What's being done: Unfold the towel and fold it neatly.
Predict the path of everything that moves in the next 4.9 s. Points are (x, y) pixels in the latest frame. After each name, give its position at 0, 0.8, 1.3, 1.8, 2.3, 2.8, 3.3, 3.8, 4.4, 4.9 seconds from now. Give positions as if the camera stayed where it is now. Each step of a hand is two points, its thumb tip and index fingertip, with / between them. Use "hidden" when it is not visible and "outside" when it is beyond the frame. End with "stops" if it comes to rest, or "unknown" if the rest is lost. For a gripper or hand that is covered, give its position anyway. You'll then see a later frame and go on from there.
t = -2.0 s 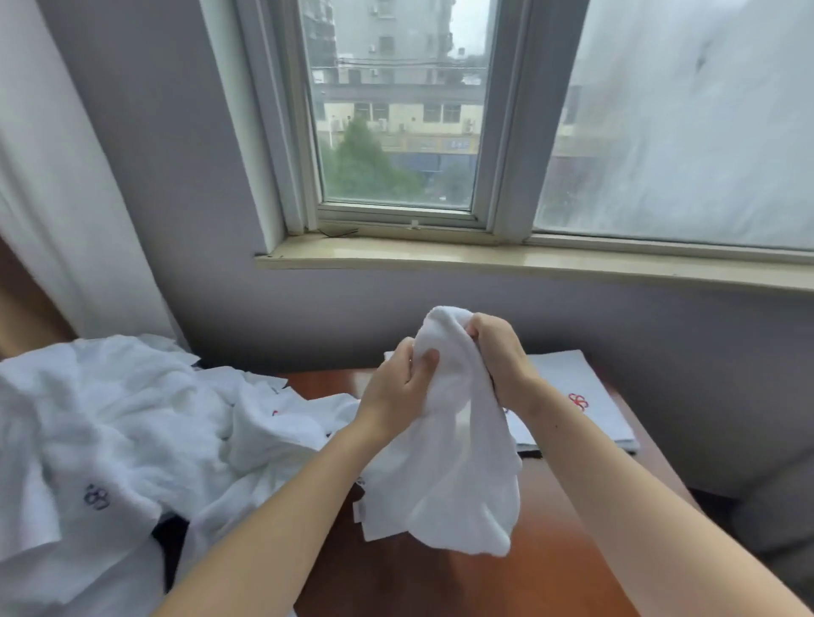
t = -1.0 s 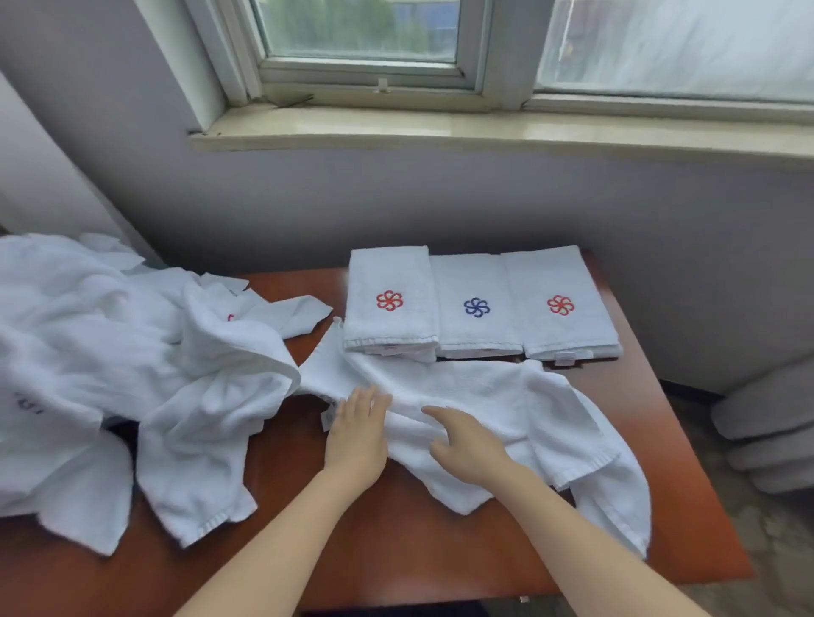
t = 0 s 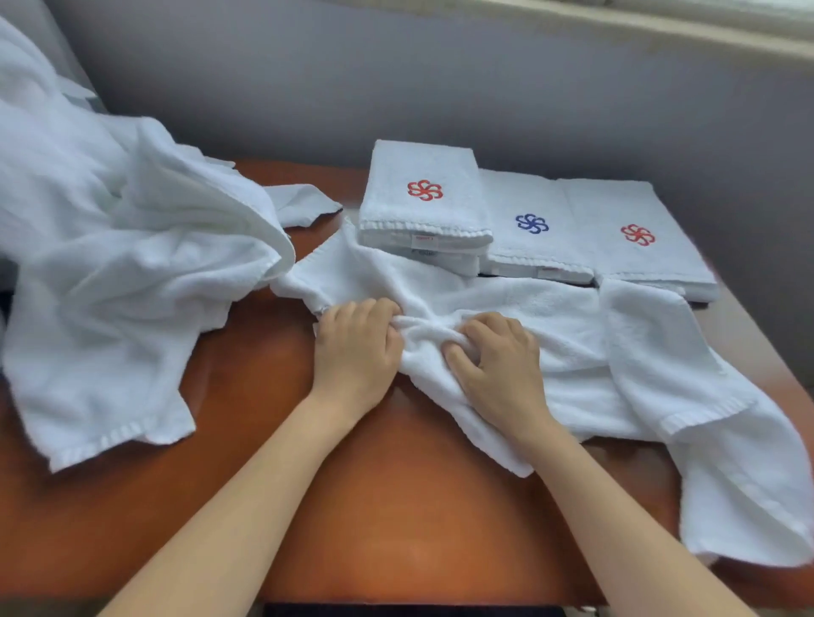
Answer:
white towel with blue flower: (534, 356) (569, 492) (527, 459) (638, 544) (620, 464) (579, 438) (562, 454) (563, 465) (616, 468) (538, 429)
left hand: (388, 325)/(389, 323) (502, 401)/(495, 385) (625, 372)/(628, 338) (751, 419)/(739, 422) (682, 290)/(696, 273) (660, 367)/(674, 363) (737, 546)/(717, 515) (688, 430)/(667, 461) (361, 355)/(363, 358) (268, 389)/(266, 344)
right hand: (452, 343)/(460, 354) (600, 427)/(589, 391) (712, 416)/(705, 363) outside outside (748, 390)/(726, 368) (778, 448)/(749, 413) (801, 462)/(771, 419) (424, 370)/(412, 342) (289, 411)/(298, 327)

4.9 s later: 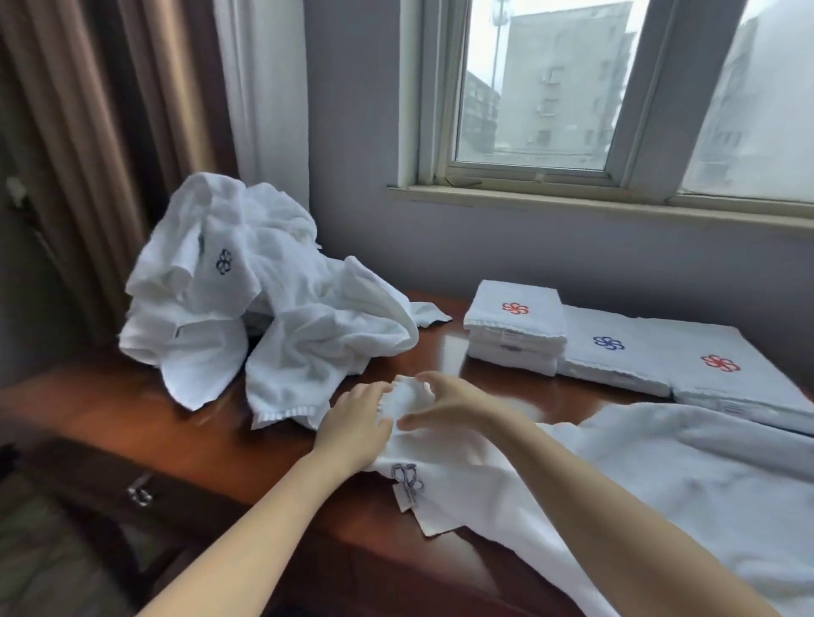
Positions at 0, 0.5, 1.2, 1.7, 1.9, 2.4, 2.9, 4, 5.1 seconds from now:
white towel with blue flower: (604, 490) (616, 509) (643, 519) (602, 517) (567, 521) (572, 521) (585, 521) (591, 512) (593, 554)
left hand: (385, 414)/(389, 385) (382, 395)/(376, 374) (424, 331)/(448, 341) (395, 375)/(397, 385) (350, 380)/(344, 362) (501, 410)/(499, 391) (568, 421)/(560, 386) (554, 380)/(540, 367) (597, 463)/(593, 432)
right hand: (399, 424)/(413, 377) (418, 397)/(416, 390) (456, 355)/(443, 341) (468, 347)/(464, 309) (448, 359)/(438, 315) (542, 410)/(523, 387) (619, 445)/(620, 415) (674, 400)/(681, 396) (660, 484)/(652, 457)

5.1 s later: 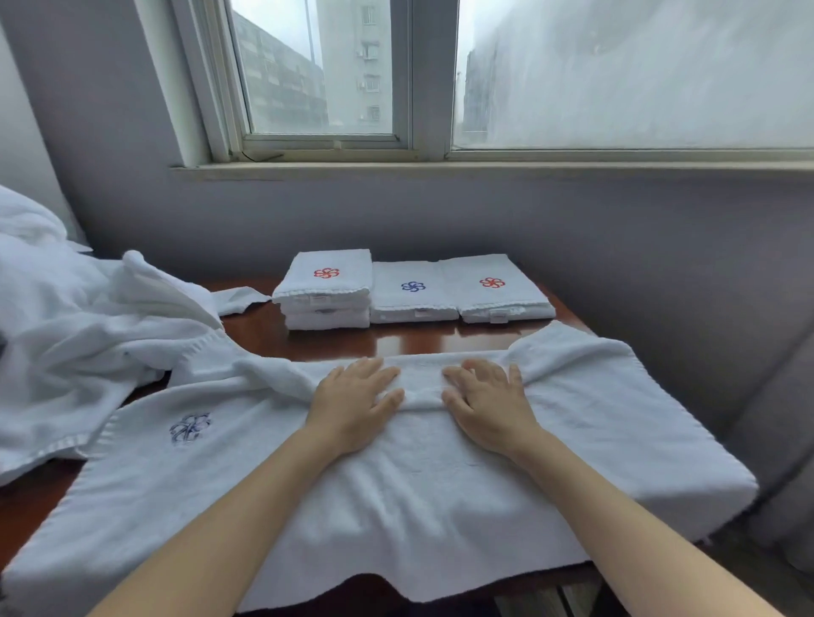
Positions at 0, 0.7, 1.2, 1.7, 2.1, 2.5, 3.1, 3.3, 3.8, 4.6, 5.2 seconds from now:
white towel with blue flower: (413, 464) (424, 434) (427, 442) (434, 442) (428, 442) (428, 442) (416, 435) (413, 435) (401, 428) (389, 438) (409, 439)
left hand: (399, 388)/(397, 364) (468, 367)/(462, 361) (475, 390)/(485, 382) (471, 377)/(478, 381) (513, 379)/(522, 377) (398, 349)/(410, 336) (234, 367)/(241, 369) (243, 379)/(238, 361) (251, 386)/(246, 352) (192, 348)/(194, 342) (290, 386)/(284, 361)
right hand: (446, 387)/(443, 369) (504, 346)/(498, 355) (605, 383)/(591, 385) (500, 386)/(503, 370) (548, 383)/(547, 355) (447, 363)/(445, 348) (302, 343)/(313, 354) (291, 340)/(302, 335) (282, 328)/(280, 295) (218, 380)/(220, 348) (320, 389)/(328, 363)

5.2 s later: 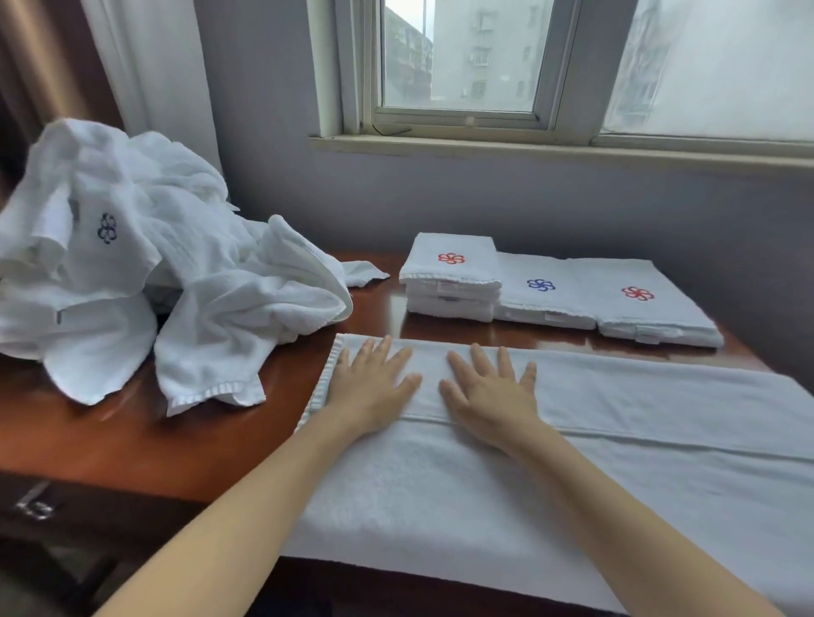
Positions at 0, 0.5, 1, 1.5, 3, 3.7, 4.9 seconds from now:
white towel with blue flower: (541, 464) (541, 464) (541, 464) (578, 475) (548, 395) (524, 408) (506, 403)
left hand: (414, 372)/(406, 344) (392, 377)/(400, 356) (398, 540)/(405, 473) (338, 543)/(349, 525) (368, 339)/(400, 320) (368, 369)/(371, 342) (695, 460)/(682, 453)
right hand: (445, 380)/(450, 354) (437, 384)/(439, 359) (431, 487)/(412, 460) (424, 583)/(408, 510) (485, 340)/(479, 346) (428, 349)/(421, 351) (733, 503)/(720, 481)

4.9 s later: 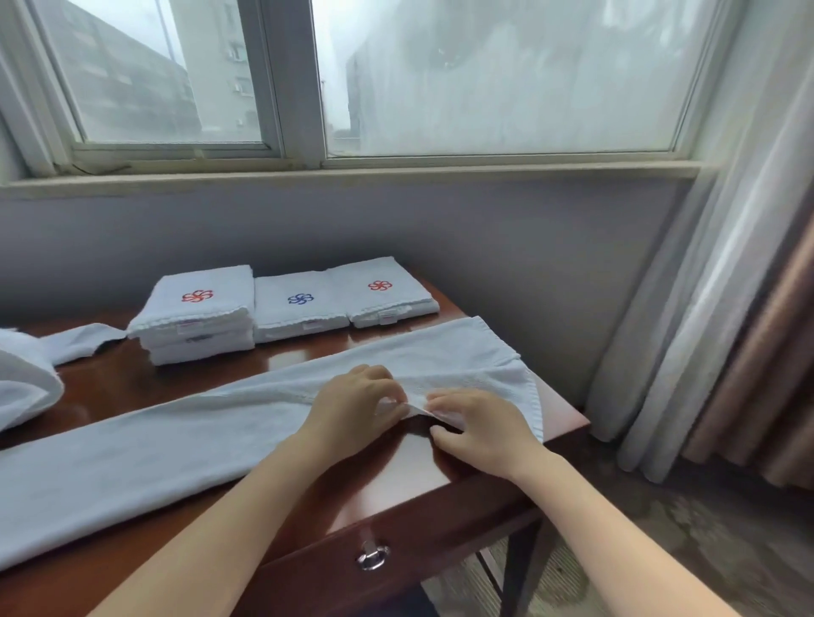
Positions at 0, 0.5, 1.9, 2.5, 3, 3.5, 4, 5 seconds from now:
white towel with blue flower: (273, 420) (286, 417) (249, 430) (190, 452) stops
left hand: (409, 404)/(404, 402) (402, 329)/(394, 335) (384, 304)/(402, 309) (223, 335)/(266, 358) (241, 388)/(238, 328) (300, 388)/(291, 360) (379, 368)/(363, 344) (94, 461)/(58, 448)
right hand: (436, 424)/(431, 412) (503, 324)/(487, 317) (419, 295)/(412, 261) (245, 352)/(267, 322) (310, 378)/(319, 376) (320, 372)/(335, 343) (394, 357)/(401, 330) (134, 461)/(136, 443)

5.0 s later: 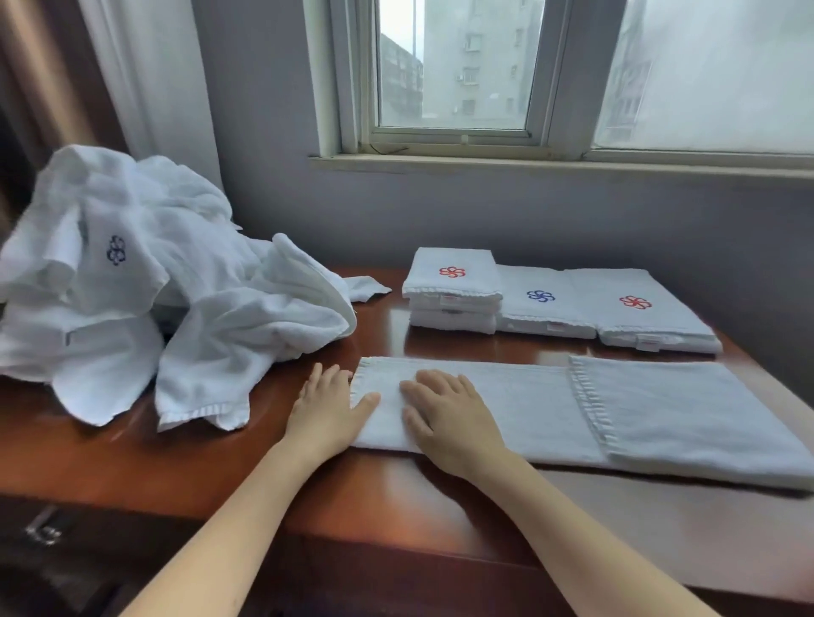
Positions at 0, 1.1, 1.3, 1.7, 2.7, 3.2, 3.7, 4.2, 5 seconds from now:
white towel with blue flower: (560, 413) (623, 411) (624, 409) (675, 411) (662, 418) (631, 428) (576, 416) (574, 417) (589, 298)
left hand: (375, 392)/(349, 371) (438, 273)/(465, 299) (532, 270)/(547, 290) (662, 349)/(655, 330) (733, 465)/(664, 371) (598, 442)/(610, 382) (515, 381)/(517, 367) (517, 427)/(517, 368) (515, 316)/(542, 258)
right hand: (408, 406)/(406, 390) (469, 331)/(455, 334) (594, 359)/(567, 338) (756, 374)/(740, 351) (710, 388)/(694, 362) (672, 414)/(688, 401) (641, 428)/(631, 377) (641, 436)/(623, 376) (653, 329)/(641, 269)

